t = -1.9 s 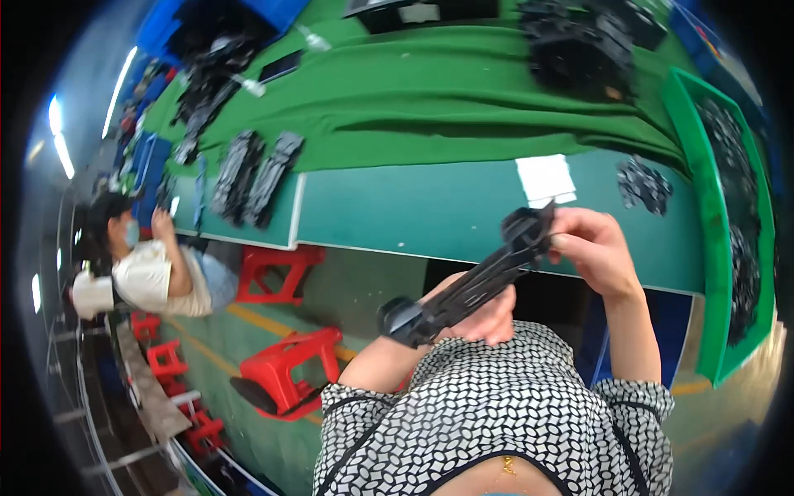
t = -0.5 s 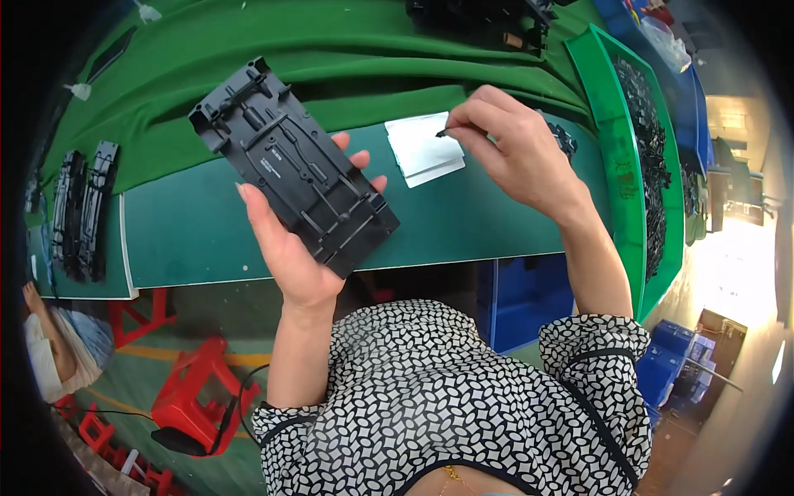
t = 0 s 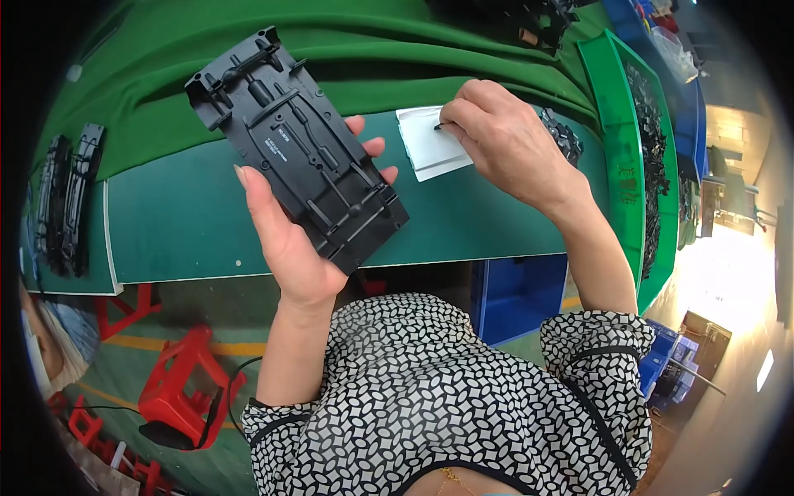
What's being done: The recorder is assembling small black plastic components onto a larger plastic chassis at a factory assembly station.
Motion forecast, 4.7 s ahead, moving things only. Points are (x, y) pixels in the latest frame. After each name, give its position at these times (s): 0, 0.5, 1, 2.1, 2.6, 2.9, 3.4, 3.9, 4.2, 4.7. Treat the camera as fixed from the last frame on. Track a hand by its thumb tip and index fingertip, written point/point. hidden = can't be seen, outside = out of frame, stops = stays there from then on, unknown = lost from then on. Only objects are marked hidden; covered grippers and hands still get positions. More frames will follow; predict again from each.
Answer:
black plastic toy car chassis: (298, 149) (298, 148) (298, 148) (303, 156) (306, 158) (308, 160) (311, 161) (305, 159) stops
small black plastic tab: (439, 126) (445, 114) (437, 125) (410, 222) (410, 224) (409, 225) (410, 225) (407, 226) (406, 231) (405, 236)
right hand: (458, 129)/(457, 119) (465, 123)/(464, 115) (454, 130)/(456, 124) (436, 243)/(432, 240) (436, 245)/(433, 238) (436, 247)/(430, 240) (439, 252)/(428, 237) (442, 254)/(425, 235) (431, 258)/(420, 240) (429, 258)/(418, 243)

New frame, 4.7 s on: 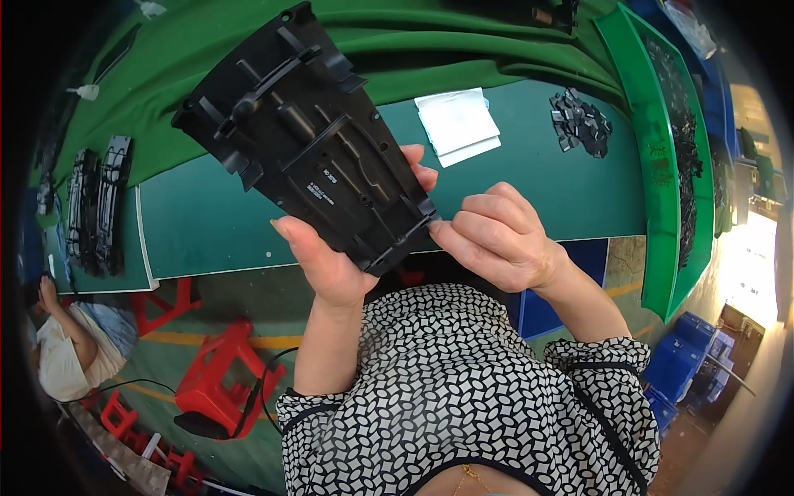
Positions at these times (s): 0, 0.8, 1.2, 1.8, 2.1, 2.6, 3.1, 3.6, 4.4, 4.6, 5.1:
black plastic toy car chassis: (323, 156) (312, 187) (311, 187) (311, 185) (311, 185) (314, 186) (317, 189) (318, 194) (304, 171) (313, 168) (314, 156)
left hand: (250, 233)/(359, 130) (248, 277)/(364, 155) (245, 275)/(365, 153) (247, 275)/(360, 151) (249, 273)/(363, 150) (250, 278)/(368, 152) (253, 282)/(383, 159) (250, 280)/(378, 163) (233, 217)/(314, 128) (248, 203)/(310, 123) (248, 186)/(313, 115)
right hand: (457, 244)/(444, 229) (441, 238)/(433, 256) (441, 240)/(437, 261) (443, 240)/(438, 261) (446, 240)/(439, 261) (445, 239)/(440, 261) (444, 237)/(441, 261) (441, 238)/(434, 258) (463, 245)/(458, 243) (582, 166)/(582, 157) (598, 132)/(601, 124)

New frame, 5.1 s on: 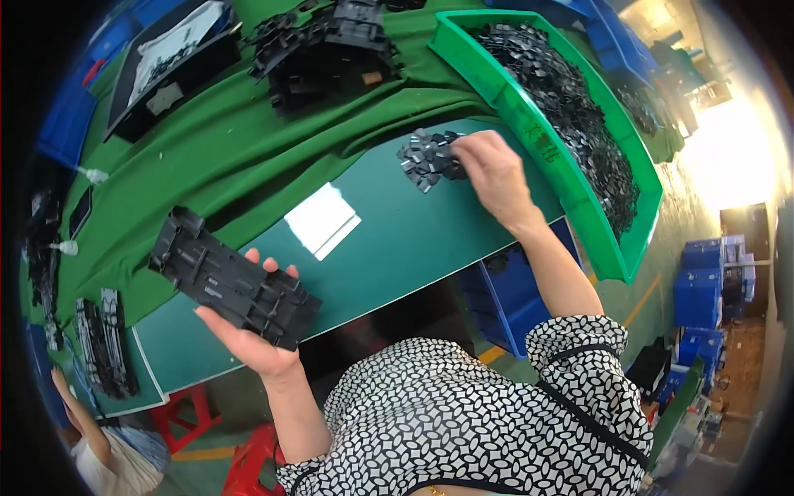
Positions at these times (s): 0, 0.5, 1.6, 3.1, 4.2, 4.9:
small black plastic tab: (452, 149) (356, 204) (327, 194) (305, 337) stops
left hand: (198, 314)/(223, 254) (201, 309)/(234, 246) (203, 306)/(236, 245) (205, 305)/(244, 239) (218, 299)/(246, 248) (210, 312)/(249, 242)
right hand: (462, 152)/(461, 144) (368, 198)/(359, 183) (341, 195)/(338, 187) (337, 326)/(310, 334) (334, 337)/(303, 336) (337, 335)/(304, 331)

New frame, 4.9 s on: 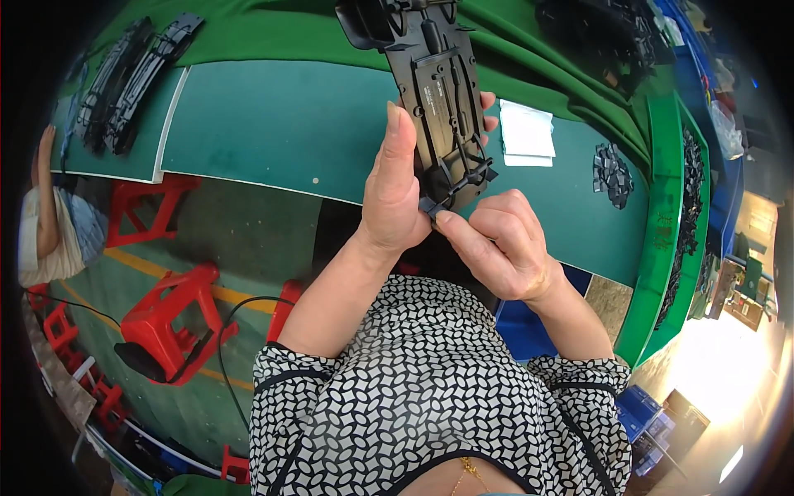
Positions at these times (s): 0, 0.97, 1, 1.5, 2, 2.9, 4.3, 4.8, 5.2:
black plastic toy car chassis: (437, 99) (438, 95) (438, 95) (438, 93) (413, 5) stops
black plastic toy car chassis: (151, 79) (151, 79) (151, 79) (151, 79) (151, 79) (166, 62) (375, 119) (387, 116) (392, 116)
right hand: (464, 242)/(452, 215) (451, 227)/(443, 203) (450, 227)/(442, 202) (464, 232)/(468, 213) (504, 230)/(515, 218) (507, 226)/(511, 218) (537, 236)/(538, 220) (599, 191)/(602, 186) (596, 188)/(599, 182)

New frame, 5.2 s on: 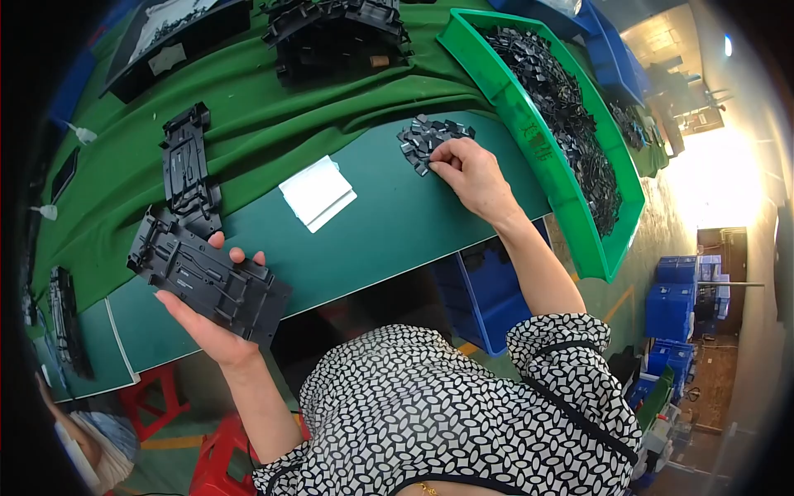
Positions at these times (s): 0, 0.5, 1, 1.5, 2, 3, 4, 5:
small black plastic tab: (429, 161) (430, 158) (416, 176) (372, 190) (320, 177) (312, 186) (322, 174) (318, 188)
left hand: (162, 296)/(190, 234) (160, 297)/(193, 235) (159, 301)/(195, 235) (161, 300)/(208, 234) (163, 300)/(198, 236) (158, 319)/(200, 245) (159, 317)/(195, 243) (160, 311)/(193, 239)
right hand: (436, 166)/(437, 157) (434, 168)/(437, 158) (429, 179)/(421, 169) (384, 191)/(377, 183) (335, 176)/(331, 170) (327, 183)/(319, 177) (334, 174)/(334, 165) (333, 194)/(328, 182)

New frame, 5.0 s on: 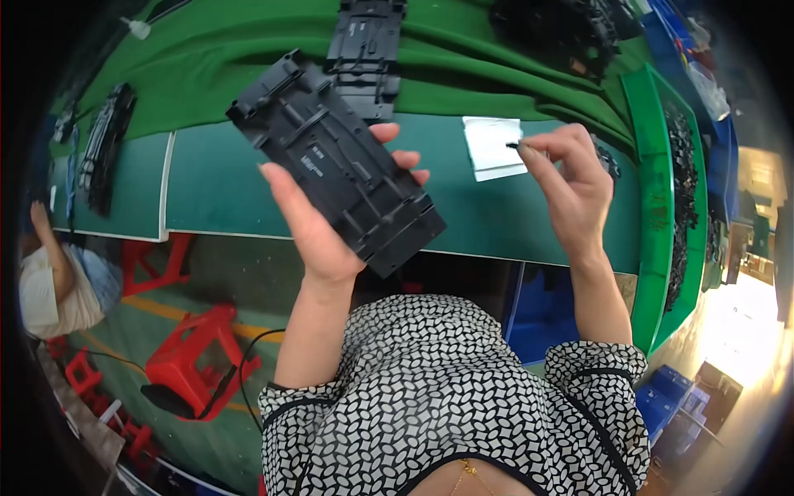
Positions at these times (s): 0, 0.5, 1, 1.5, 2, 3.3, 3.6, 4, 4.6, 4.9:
small black plastic tab: (512, 145) (446, 217) (438, 221) (435, 224) (434, 225) hidden hidden hidden hidden hidden
small black plastic tab: hidden hidden hidden hidden hidden hidden (576, 183) (558, 174) (553, 173) (514, 144)
left hand: (260, 170)/(356, 112) (259, 171)/(375, 118) (257, 184)/(378, 118) (256, 196)/(381, 123) (254, 213)/(394, 137) (250, 210)/(365, 130) (262, 192)/(347, 121) (249, 196)/(336, 121) (246, 197)/(353, 126) (251, 194)/(359, 127)
right hand: (523, 158)/(525, 146) (477, 239)/(464, 218) (470, 245)/(455, 227) (459, 241)/(452, 234) (457, 244)/(448, 235) (478, 253)/(465, 229) (580, 192)/(583, 187) (565, 184)/(573, 178) (563, 181)/(560, 169) (528, 153)/(528, 141)

